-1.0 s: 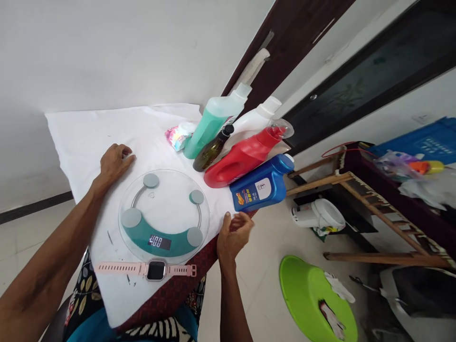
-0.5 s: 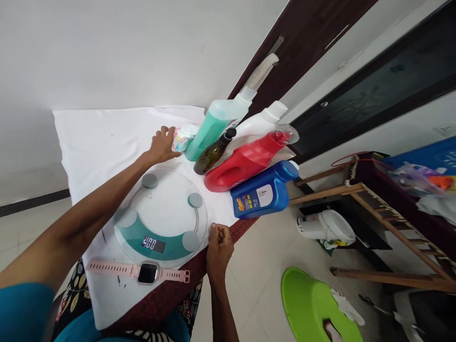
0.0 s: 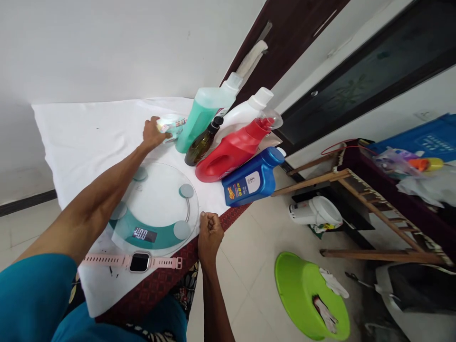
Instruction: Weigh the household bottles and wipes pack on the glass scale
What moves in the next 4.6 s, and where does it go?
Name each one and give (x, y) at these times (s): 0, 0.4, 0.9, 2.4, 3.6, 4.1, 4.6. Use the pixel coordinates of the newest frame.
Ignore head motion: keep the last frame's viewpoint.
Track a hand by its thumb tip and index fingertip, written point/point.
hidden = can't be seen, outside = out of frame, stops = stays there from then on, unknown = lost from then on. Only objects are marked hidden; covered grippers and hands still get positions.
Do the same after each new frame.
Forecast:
colorful wet wipes pack: (171, 125) (136, 143) (159, 206) (160, 205) (92, 100) stops
left hand: (170, 139)/(159, 121) (131, 163)/(113, 134) (152, 226)/(149, 189) (156, 233)/(148, 185) (107, 106)/(70, 93) (199, 123)/(188, 113) unknown

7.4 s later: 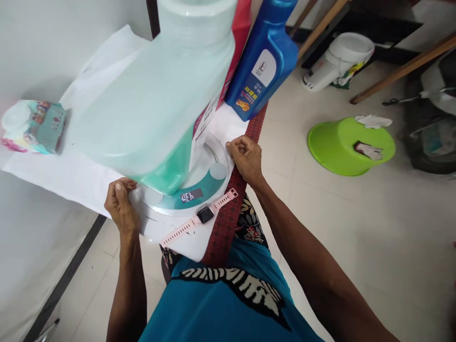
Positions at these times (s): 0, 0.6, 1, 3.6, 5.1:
dark olive pump bottle: (181, 70) (181, 70) (181, 70) hidden (163, 142)
left hand: (117, 183)/(127, 190) (131, 182)/(125, 193) (123, 217)/(117, 180) unknown
right hand: (224, 142)/(231, 150) (229, 148)/(233, 154) (231, 147)/(234, 153) (233, 143)/(237, 149) (230, 124)/(232, 135)

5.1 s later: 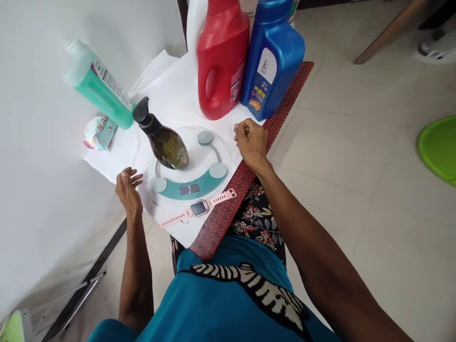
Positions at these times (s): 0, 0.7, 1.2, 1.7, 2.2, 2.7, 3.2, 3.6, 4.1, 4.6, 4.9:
dark olive pump bottle: (165, 142) (165, 142) (141, 138) (101, 124) (97, 117) stops
red detergent jug: (222, 57) (222, 57) (222, 57) (222, 57) (222, 57) (218, 50) (190, 45) (152, 101) (154, 118) stops
left hand: (123, 171)/(131, 170) (155, 168)/(141, 157) (162, 147)/(144, 144) (118, 131)/(103, 133) (116, 119)/(93, 122) (218, 45)/(207, 76) (186, 40)/(178, 79) (146, 104)/(138, 135) (135, 132)/(142, 155) (127, 168)/(138, 178) (133, 169)/(138, 179)

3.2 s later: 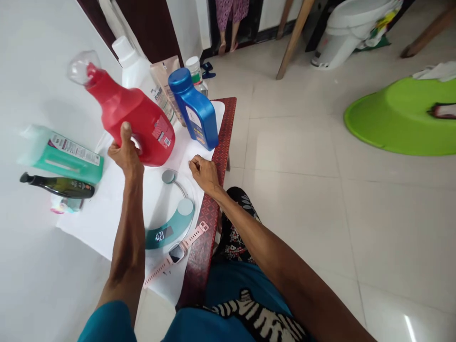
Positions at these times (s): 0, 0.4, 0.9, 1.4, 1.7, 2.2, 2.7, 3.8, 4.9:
red detergent jug: (132, 116) (106, 169) (112, 180) (115, 173) (115, 173) (115, 173) (121, 180) (52, 202) (65, 205)
blue motor oil bottle: (195, 111) (195, 111) (195, 111) (195, 111) (195, 111) (195, 111) (195, 111) (195, 111) (194, 124)
left hand: (122, 121)/(126, 145) (87, 186)/(93, 206) (80, 214)/(102, 222) (95, 233)/(112, 237) (104, 230)/(112, 237) (107, 229)/(114, 236) (100, 209)/(113, 218) (43, 209)/(54, 223) (127, 182)/(131, 189)
right hand: (189, 162)/(192, 168) (189, 163)/(193, 169) (189, 164)/(193, 170) (188, 164)/(192, 171) (187, 164)/(192, 171) (187, 164)/(192, 171) (187, 165)/(193, 172) (187, 165)/(191, 171) (189, 129)/(210, 116)

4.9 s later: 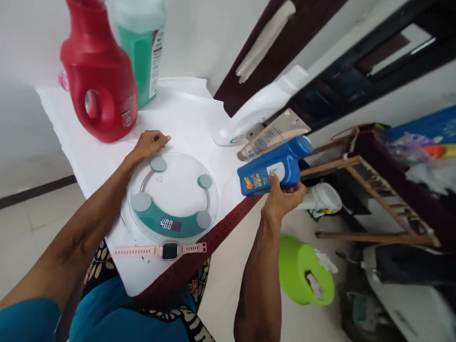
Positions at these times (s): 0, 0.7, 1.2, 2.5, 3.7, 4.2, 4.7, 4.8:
blue motor oil bottle: (273, 169) (230, 166) (201, 172) (201, 169) (151, 94) (151, 89) stops
left hand: (170, 139)/(164, 147) (166, 143)/(163, 148) (165, 144)/(164, 148) (165, 144)/(164, 146) (166, 147)/(164, 154) (166, 145)/(162, 152) stops
right hand: (271, 170)/(287, 177) (231, 180)/(245, 171) (199, 188)/(218, 177) (218, 192)/(238, 177) (149, 87)/(162, 92) (234, 123)/(267, 114) (285, 139)/(303, 144) (279, 138)/(300, 141)

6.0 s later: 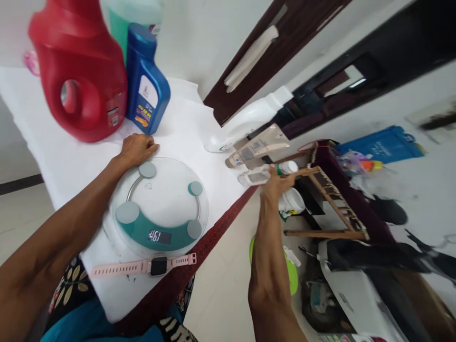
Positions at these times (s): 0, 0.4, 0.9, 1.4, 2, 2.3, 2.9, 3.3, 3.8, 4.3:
clear bottle with green label and white cap: hidden (229, 181) (188, 182) (189, 182) (203, 150) (185, 94) (166, 77) (167, 73) stops

